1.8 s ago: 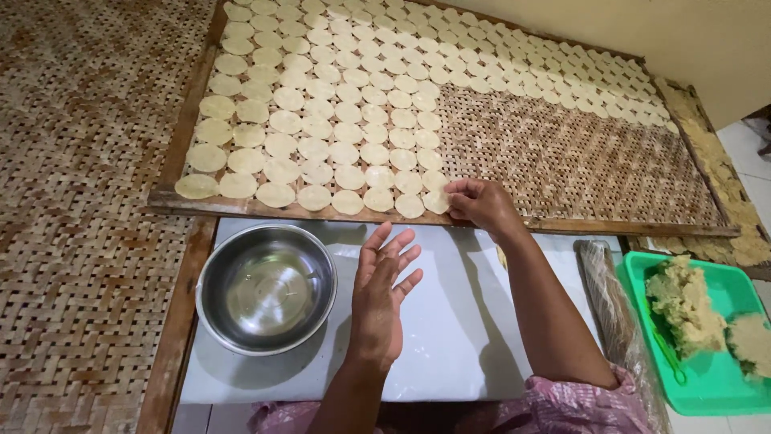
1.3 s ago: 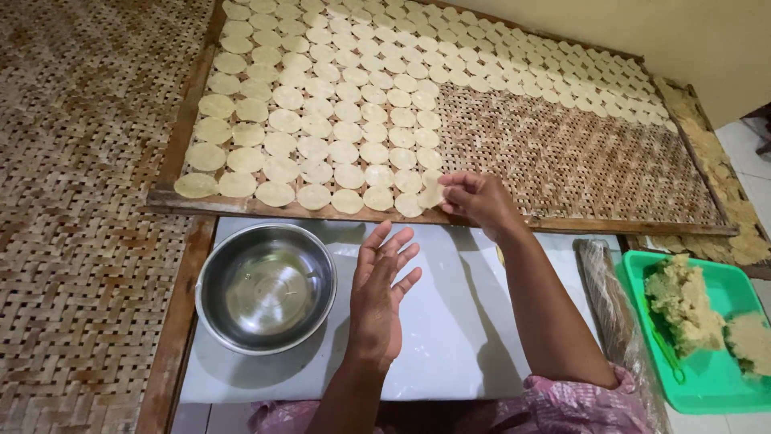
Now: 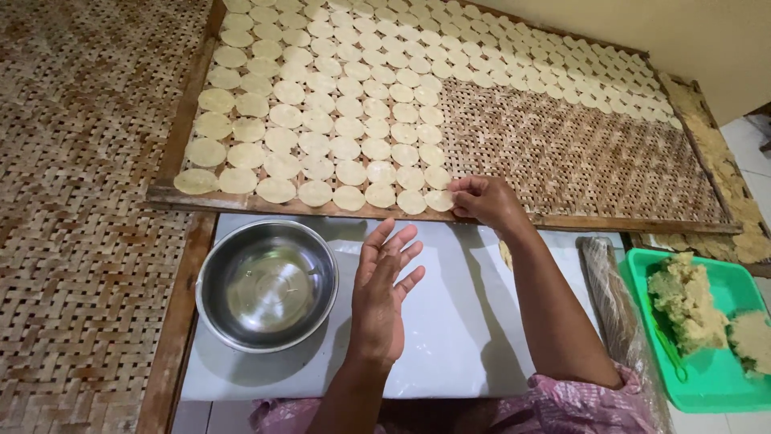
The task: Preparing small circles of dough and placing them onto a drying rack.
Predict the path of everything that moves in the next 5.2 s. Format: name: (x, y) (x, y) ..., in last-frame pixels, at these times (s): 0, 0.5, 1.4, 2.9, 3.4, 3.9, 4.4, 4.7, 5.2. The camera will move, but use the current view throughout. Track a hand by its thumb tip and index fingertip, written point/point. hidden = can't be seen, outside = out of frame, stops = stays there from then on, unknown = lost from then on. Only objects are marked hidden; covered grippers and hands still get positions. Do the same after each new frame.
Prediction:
woven bamboo drying rack with dough circles: (463, 94) (463, 94) (463, 94) (483, 95) (493, 98) stops
small lump of yellow dough: (505, 253) (505, 253) (505, 253) (505, 253) (505, 253) (505, 253) (505, 253) (507, 251) (508, 270)
left hand: (391, 246)/(393, 224) (391, 246)/(392, 224) (393, 247)/(395, 226) (393, 212)/(380, 198) (393, 220)/(385, 208) (392, 214)/(385, 203) (430, 242)/(405, 223) (448, 248)/(426, 226) (446, 244)/(432, 223)
right hand: (455, 195)/(450, 193) (454, 194)/(448, 191) (460, 195)/(456, 197) (493, 228)/(486, 210) (495, 230)/(490, 212) (505, 229)/(502, 212) (592, 220)/(587, 211) (543, 250)/(552, 248) (544, 278)/(539, 254)

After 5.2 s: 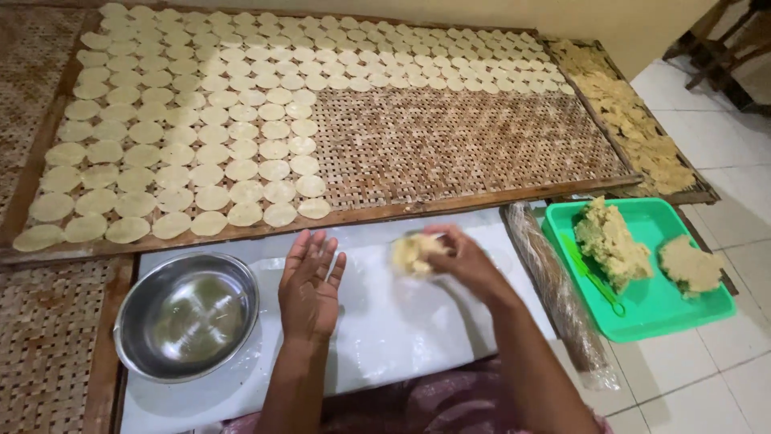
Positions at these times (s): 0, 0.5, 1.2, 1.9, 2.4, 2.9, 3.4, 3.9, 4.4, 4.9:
small lump of yellow dough: (418, 254) (391, 299) (391, 299) (387, 299) (392, 319) stops
plastic-wrapped wooden rolling pin: (551, 285) (551, 285) (551, 285) (551, 285) (551, 272) (552, 263) (400, 299) (386, 293) (383, 303) (386, 315)
left hand: (313, 251)/(307, 233) (313, 254)/(305, 231) (316, 251)/(309, 232) (317, 250)/(311, 231) (319, 251)/(314, 232) (350, 300)/(352, 271) (374, 284)/(363, 246) (343, 275)/(344, 228) (348, 297)/(334, 261) (356, 325)/(337, 298)
right hand: (423, 258)/(423, 235) (456, 275)/(451, 252) (473, 257)/(474, 257) (401, 302)/(405, 294) (543, 309)/(569, 274) (556, 322)/(595, 284) (444, 338)/(424, 293) (414, 271)/(405, 244) (421, 271)/(405, 242) (435, 292)/(419, 258)

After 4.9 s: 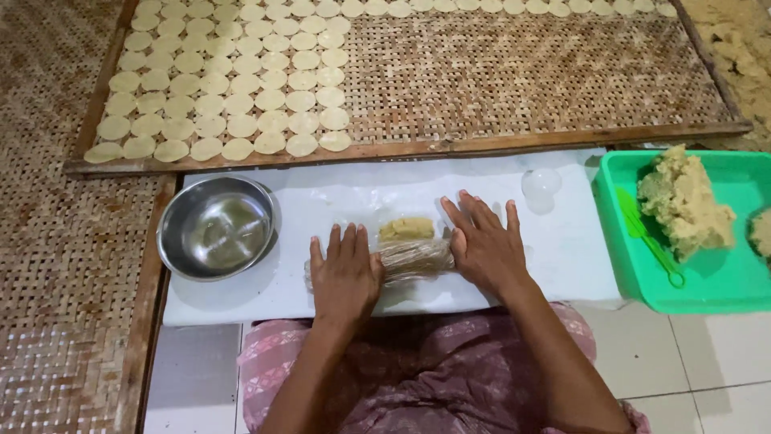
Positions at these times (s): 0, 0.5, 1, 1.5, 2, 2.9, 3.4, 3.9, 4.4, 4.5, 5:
plastic-wrapped wooden rolling pin: (416, 258) (424, 298) (415, 243) (406, 235) (400, 239) (403, 265) (415, 302) (419, 275) (410, 237) stops
left hand: (374, 255)/(359, 228) (390, 322)/(375, 267) (375, 258)/(376, 213) (398, 206)/(390, 159) (385, 221)/(379, 181) (382, 269)/(355, 239) (393, 318)/(369, 279) (384, 306)/(373, 252) (387, 274)/(368, 222) (396, 257)/(368, 207) (393, 253)/(377, 224)
right hand: (457, 234)/(445, 200) (459, 295)/(459, 254) (450, 267)/(447, 223) (442, 242)/(441, 204) (439, 226)/(431, 201) (445, 244)/(435, 217) (461, 288)/(453, 251) (462, 294)/(443, 247) (449, 244)/(434, 205) (441, 240)/(433, 206) (441, 212)/(431, 188)

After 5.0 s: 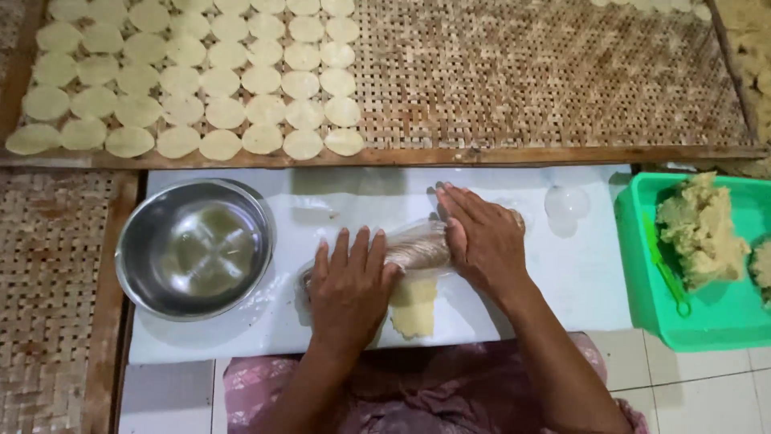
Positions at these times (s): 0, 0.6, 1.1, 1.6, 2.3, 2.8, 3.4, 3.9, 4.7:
plastic-wrapped wooden rolling pin: (414, 253) (425, 262) (419, 259) (428, 270) (443, 304) (447, 329) (440, 265) (430, 264) (427, 259)
left hand: (393, 267)/(377, 233) (401, 228)/(386, 178) (388, 246)/(379, 197) (399, 267)/(377, 223) (417, 302)/(395, 261) (436, 368)/(417, 298) (403, 270)/(422, 233) (434, 233)/(423, 170) (410, 230)/(404, 182)
right hand: (451, 224)/(440, 194) (451, 206)/(441, 174) (428, 207)/(427, 162) (447, 224)/(443, 182) (483, 269)/(475, 221) (486, 322)/(495, 269) (462, 302)/(470, 252) (466, 262)/(466, 217) (464, 239)/(454, 205)

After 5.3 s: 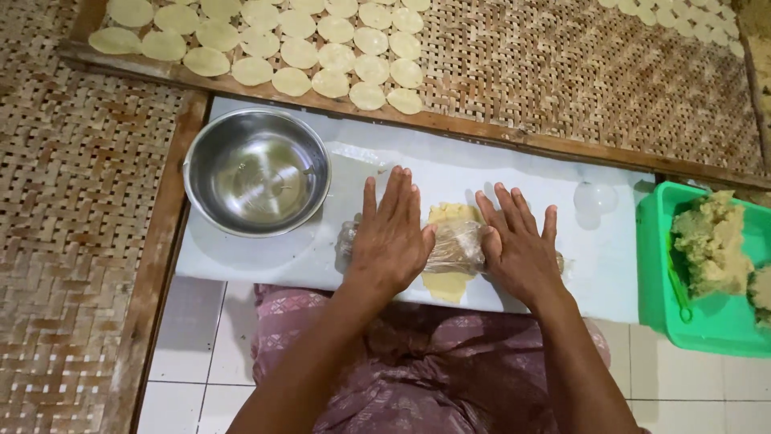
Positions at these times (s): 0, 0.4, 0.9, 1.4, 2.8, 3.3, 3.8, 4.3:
plastic-wrapped wooden rolling pin: (454, 247) (452, 259) (452, 283) (449, 296) (460, 231) (464, 248) (471, 278) (471, 252)
left hand: (431, 229)/(409, 184) (428, 248)/(404, 210) (424, 283)/(406, 242) (405, 309)/(415, 262) (452, 223)/(427, 177) (456, 251)/(433, 205) (465, 300)/(449, 250) (427, 259)/(459, 217)
right hand: (492, 232)/(483, 196) (493, 245)/(486, 208) (494, 275)/(482, 241) (486, 318)/(481, 258) (477, 189)/(476, 149) (496, 220)/(491, 173) (515, 269)/(520, 223) (503, 291)/(503, 244)

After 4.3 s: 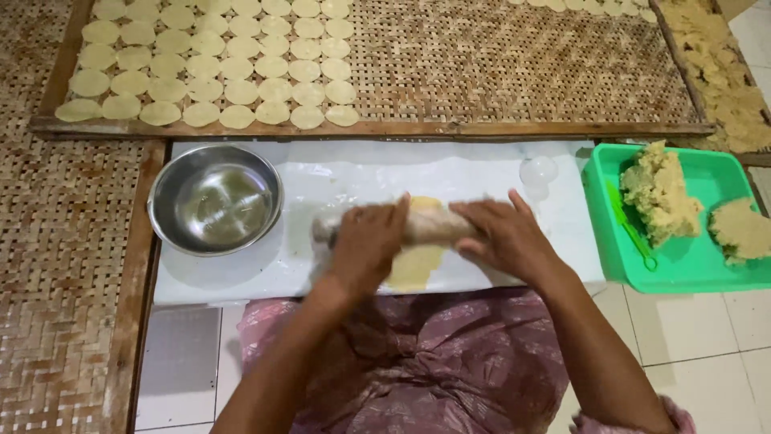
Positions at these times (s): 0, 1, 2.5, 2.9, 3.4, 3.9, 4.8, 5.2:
plastic-wrapped wooden rolling pin: (422, 225) (407, 223) (428, 274) (415, 231) (409, 259) (398, 195) (403, 245) (409, 277)
left hand: (385, 240)/(403, 196) (389, 214)/(367, 187) (397, 290)/(401, 244) (382, 251)/(388, 193) (396, 266)/(379, 218) (368, 147)/(375, 99) (376, 266)/(366, 223) (364, 290)/(372, 255)
right hand: (458, 255)/(449, 214) (439, 198)/(425, 161) (463, 275)/(470, 233) (457, 257)/(451, 209) (441, 257)/(441, 220) (439, 160)/(432, 140) (437, 274)/(423, 220) (446, 301)/(433, 256)

